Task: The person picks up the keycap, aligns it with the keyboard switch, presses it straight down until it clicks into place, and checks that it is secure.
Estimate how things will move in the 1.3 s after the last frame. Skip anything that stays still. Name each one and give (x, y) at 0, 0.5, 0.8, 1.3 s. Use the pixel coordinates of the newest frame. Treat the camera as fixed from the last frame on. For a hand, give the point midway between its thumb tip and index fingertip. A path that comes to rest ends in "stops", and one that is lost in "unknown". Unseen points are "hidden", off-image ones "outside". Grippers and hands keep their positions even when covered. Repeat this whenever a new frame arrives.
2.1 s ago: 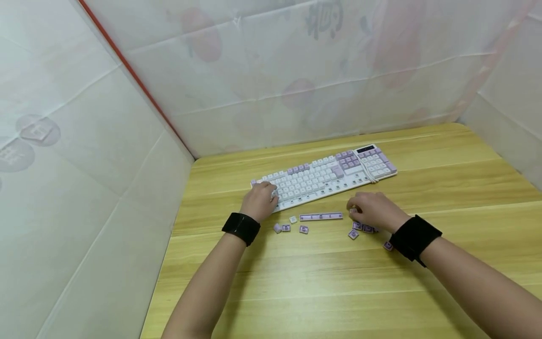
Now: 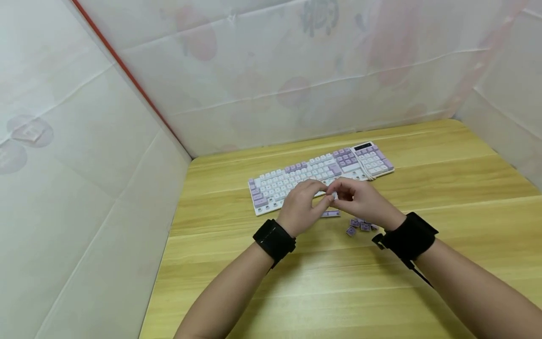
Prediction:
left hand: (338, 194) (332, 202) (330, 208) (326, 208)
right hand: (335, 200) (329, 207) (325, 211) (323, 211)

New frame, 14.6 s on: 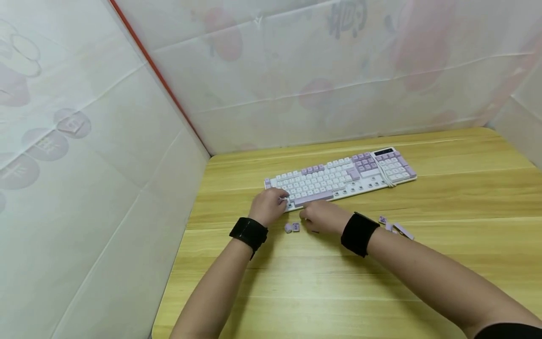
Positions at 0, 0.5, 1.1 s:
small white keycap: (303, 219) (317, 201) (317, 192)
left hand: (291, 200) (305, 200) (321, 195)
right hand: (310, 224) (319, 204) (325, 193)

